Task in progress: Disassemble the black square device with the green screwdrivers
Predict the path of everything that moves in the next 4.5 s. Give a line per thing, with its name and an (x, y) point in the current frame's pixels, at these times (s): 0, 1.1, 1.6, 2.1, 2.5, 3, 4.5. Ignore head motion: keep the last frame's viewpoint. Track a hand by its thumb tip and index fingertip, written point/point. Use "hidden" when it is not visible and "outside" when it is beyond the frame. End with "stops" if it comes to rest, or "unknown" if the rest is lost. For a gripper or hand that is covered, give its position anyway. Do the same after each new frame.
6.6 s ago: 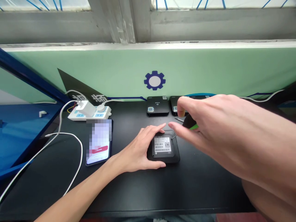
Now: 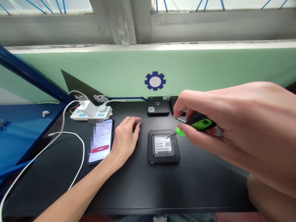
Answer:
green and black screwdriver: hidden hidden hidden (175, 123) (167, 124) (158, 120) (156, 120)
left hand: (137, 123)/(141, 121) (140, 123)/(141, 115) (155, 134)/(151, 139) (163, 160)/(164, 126) (163, 165)/(165, 130) (169, 167)/(166, 127) (170, 168)/(167, 127)

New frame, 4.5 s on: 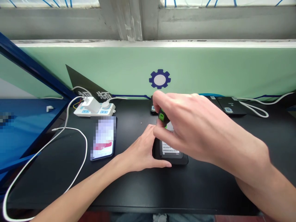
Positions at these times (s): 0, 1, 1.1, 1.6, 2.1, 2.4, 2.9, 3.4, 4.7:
green and black screwdriver: (162, 118) (162, 115) (163, 116) (166, 116) (167, 115) (167, 114) (165, 117) (163, 116) (162, 120)
left hand: (173, 167)/(170, 126) (172, 156)/(172, 127) (172, 153)/(170, 127) (168, 143)/(166, 134) (167, 143)/(165, 134) stops
right hand: (160, 117)/(164, 120) (158, 116)/(166, 116) (152, 119)/(167, 116) (161, 116)/(169, 116) (158, 115)/(167, 116) (156, 116)/(170, 116) (157, 116)/(170, 117) (155, 118)/(169, 118) (157, 120)/(165, 120)

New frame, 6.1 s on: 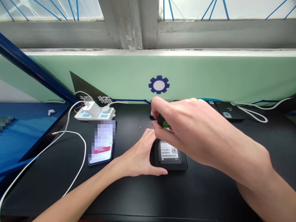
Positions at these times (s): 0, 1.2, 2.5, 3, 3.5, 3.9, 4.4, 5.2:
left hand: (169, 175)/(171, 131) (170, 171)/(171, 135) (171, 171)/(172, 137) (172, 171)/(171, 134) (171, 168)/(170, 133) (169, 163)/(168, 135) (169, 155)/(170, 132) (167, 153)/(167, 136)
right hand: (160, 121)/(164, 124) (153, 124)/(166, 126) (159, 124)/(165, 126) (157, 122)/(164, 126) (154, 123)/(163, 122) (156, 122)/(163, 121) (160, 120)/(160, 119) (155, 121)/(164, 121)

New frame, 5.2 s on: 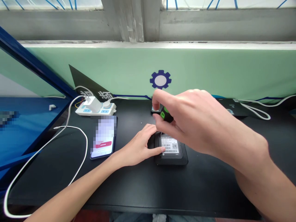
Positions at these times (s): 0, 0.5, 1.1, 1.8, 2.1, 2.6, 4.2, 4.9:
left hand: (168, 148)/(168, 132) (168, 148)/(168, 129) (168, 149)/(168, 132) (168, 148)/(167, 133) (168, 149)/(167, 134) (168, 149)/(168, 134) (162, 141)/(163, 136) (163, 140)/(162, 136)
right hand: (156, 116)/(165, 116) (155, 119)/(166, 117) (157, 117)/(170, 120) (159, 115)/(169, 119) (160, 116)/(170, 120) (157, 119)/(168, 119) (162, 113)/(163, 109) (159, 118)/(165, 117)

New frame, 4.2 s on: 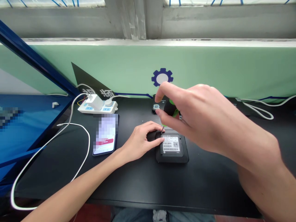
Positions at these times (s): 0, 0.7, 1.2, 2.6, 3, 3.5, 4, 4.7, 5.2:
green and black screwdriver: (169, 111) (169, 114) (168, 114) (166, 114) (169, 113) (170, 113) (171, 112) (170, 115) (172, 118)
right hand: (163, 110)/(164, 107) (161, 115)/(167, 115) (159, 115)/(168, 115) (160, 117)/(169, 116) (161, 115)/(171, 117) (164, 112)/(171, 117) (165, 110)/(172, 115) (159, 118)/(169, 117) (166, 120)/(169, 116)

